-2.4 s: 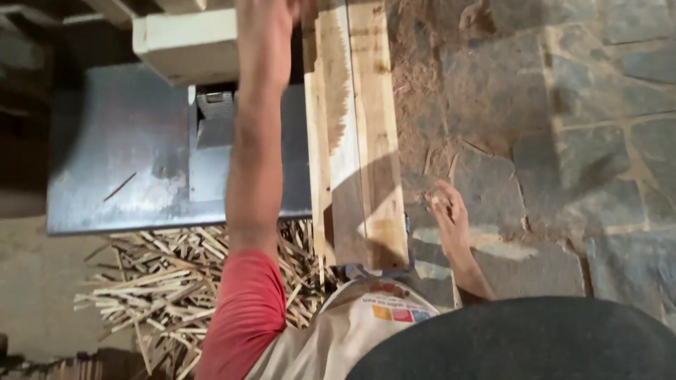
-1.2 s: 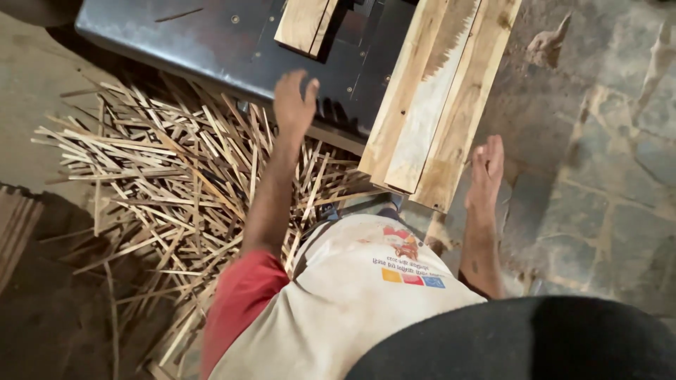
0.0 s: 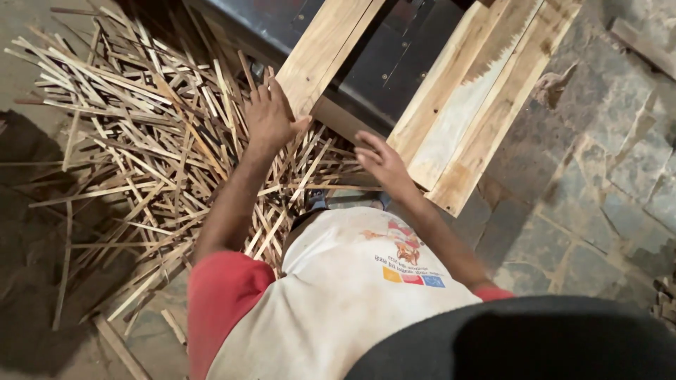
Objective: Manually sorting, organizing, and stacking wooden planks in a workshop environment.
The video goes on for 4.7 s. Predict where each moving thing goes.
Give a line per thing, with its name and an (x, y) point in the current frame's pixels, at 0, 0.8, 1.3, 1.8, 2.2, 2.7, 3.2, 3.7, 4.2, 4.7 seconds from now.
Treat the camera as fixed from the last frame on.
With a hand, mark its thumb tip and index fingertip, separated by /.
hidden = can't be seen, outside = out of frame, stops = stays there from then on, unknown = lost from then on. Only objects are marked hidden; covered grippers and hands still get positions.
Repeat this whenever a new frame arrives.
wide pale wooden plank: (320, 55) (308, 73) (225, 161) (251, 223) (261, 252) (276, 177) (526, 96) (567, 104) (566, 101) (554, 105)
thin pale wood strip: (346, 51) (316, 88) (300, 107) (243, 188) hidden hidden hidden hidden hidden hidden
left hand: (310, 123)/(268, 77) (285, 89)/(274, 101) (193, 219)/(201, 227) (248, 274)/(254, 275) (257, 290)/(259, 288) (242, 243)/(245, 249) (395, 149)/(393, 148) (518, 142)/(509, 131) (532, 126)/(515, 118) (523, 122)/(503, 122)
right hand: (360, 155)/(361, 132) (324, 87)/(327, 89) (292, 139)/(288, 138) (245, 211)/(230, 186) (226, 370)/(186, 371) (303, 249)/(276, 210) (475, 151)/(517, 115) (565, 85)/(581, 68) (557, 82)/(586, 67) (549, 88)/(572, 75)

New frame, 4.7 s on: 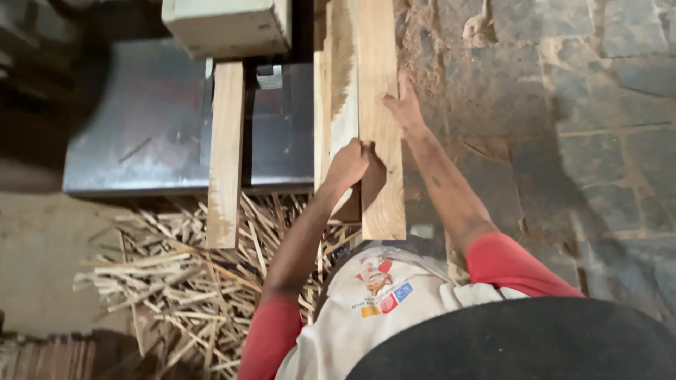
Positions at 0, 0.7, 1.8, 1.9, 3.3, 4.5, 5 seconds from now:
wide pale wooden plank: (380, 114) (356, 141) stops
wooden plank with stained end: (225, 151) (210, 219) (242, 209) (256, 202) (344, 121) (319, 157) (319, 157)
narrow plank with red marks: hidden hidden hidden hidden (235, 101) (237, 163) (225, 207)
left hand: (367, 143)/(360, 150) (253, 176)/(205, 173) (280, 274)/(260, 242) (283, 267)/(256, 234) (344, 130)/(335, 134) (257, 194)/(236, 202) (261, 259)/(243, 270)
right hand: (381, 94)/(394, 69) (388, 92)/(387, 63) (292, 231)/(295, 189) (275, 220)/(282, 176) (385, 107)/(405, 80) (418, 108)/(432, 82) (408, 113)/(427, 80)

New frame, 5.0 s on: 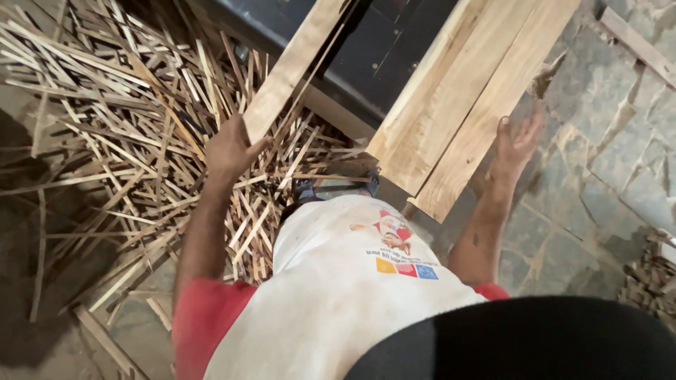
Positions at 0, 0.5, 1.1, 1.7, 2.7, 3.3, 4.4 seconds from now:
narrow plank with red marks: (294, 65) (294, 125) (356, 122) (406, 87) (415, 78) (427, 73) (409, 69)
thin tan wood strip: (315, 70) (315, 70) (315, 70) (315, 70) (315, 70) (315, 70) (280, 105)
left hand: (271, 142)/(243, 138) (241, 244)/(214, 221) (286, 239)/(261, 215) (343, 167)/(336, 153) (370, 141)/(365, 127) (386, 131)/(377, 114) (301, 117)/(293, 113)
right hand: (503, 119)/(539, 104) (483, 127)/(540, 112) (345, 208)/(340, 171) (363, 219)/(357, 185) (368, 222)/(360, 191) (370, 222)/(363, 192) (413, 195)/(415, 169)

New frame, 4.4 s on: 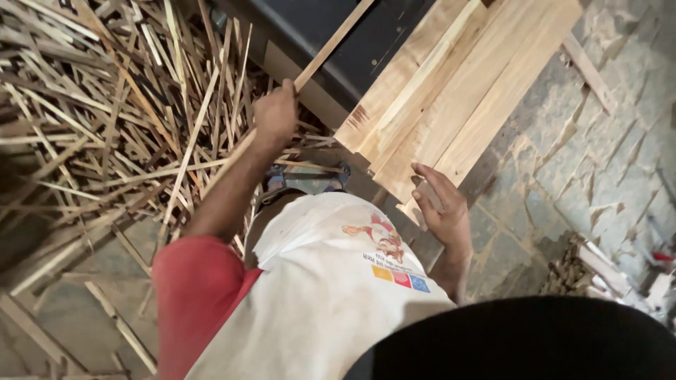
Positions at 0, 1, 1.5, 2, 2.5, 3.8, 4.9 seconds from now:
left hand: (293, 94)/(283, 87) (376, 6)/outside outside (148, 116)/(137, 120) (191, 121)/(150, 110) (381, 88)/(383, 65) (450, 126)/(455, 64)
right hand: (413, 192)/(419, 166) (432, 201)/(447, 179) (443, 206)/(466, 186) (464, 170)/(495, 151) (458, 141)/(489, 129) (474, 146)/(489, 134) (462, 140)/(473, 131)

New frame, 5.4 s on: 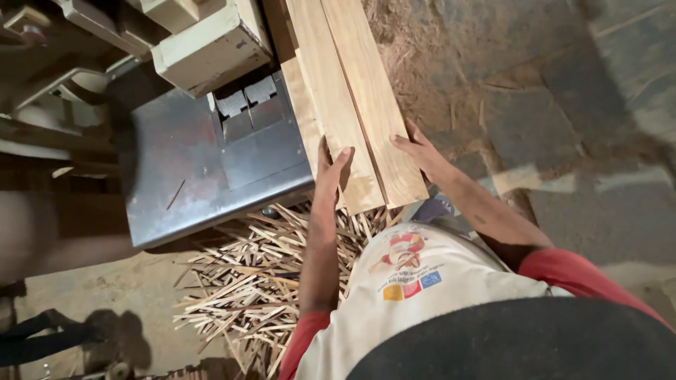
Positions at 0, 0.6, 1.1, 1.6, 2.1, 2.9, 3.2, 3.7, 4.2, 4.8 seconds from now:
left hand: (348, 149)/(323, 135) (352, 161)/(335, 148) (351, 172)/(341, 156) (382, 186)/(361, 162) (388, 181)/(367, 162) (388, 187)/(382, 172) (388, 190)/(378, 177) (380, 195)/(374, 182) (377, 195)/(373, 187) (379, 198)/(381, 194)
right hand: (392, 137)/(398, 115) (398, 148)/(406, 127) (424, 144)/(423, 125) (428, 138)/(430, 123) (435, 130)/(433, 121) (436, 130)/(432, 120) (431, 135)/(429, 124) (427, 138)/(422, 122) (425, 136)/(421, 119) (425, 134)/(423, 116)

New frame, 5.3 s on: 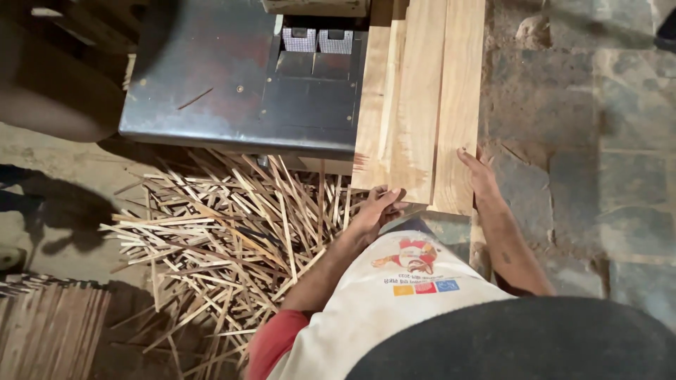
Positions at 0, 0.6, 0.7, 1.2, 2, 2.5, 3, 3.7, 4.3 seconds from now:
left hand: (396, 190)/(389, 188) (364, 203)/(367, 202) (357, 210)/(357, 208) (340, 246)/(335, 250) (341, 240)/(340, 245) (343, 257)/(338, 256) stops
right hand: (460, 152)/(460, 139) (454, 147)/(480, 118) (443, 147)/(470, 110) (419, 142)/(432, 106) (415, 142)/(429, 105) (414, 146)/(428, 110) (415, 148)/(430, 111) (419, 145)/(435, 108) (421, 145)/(437, 108)

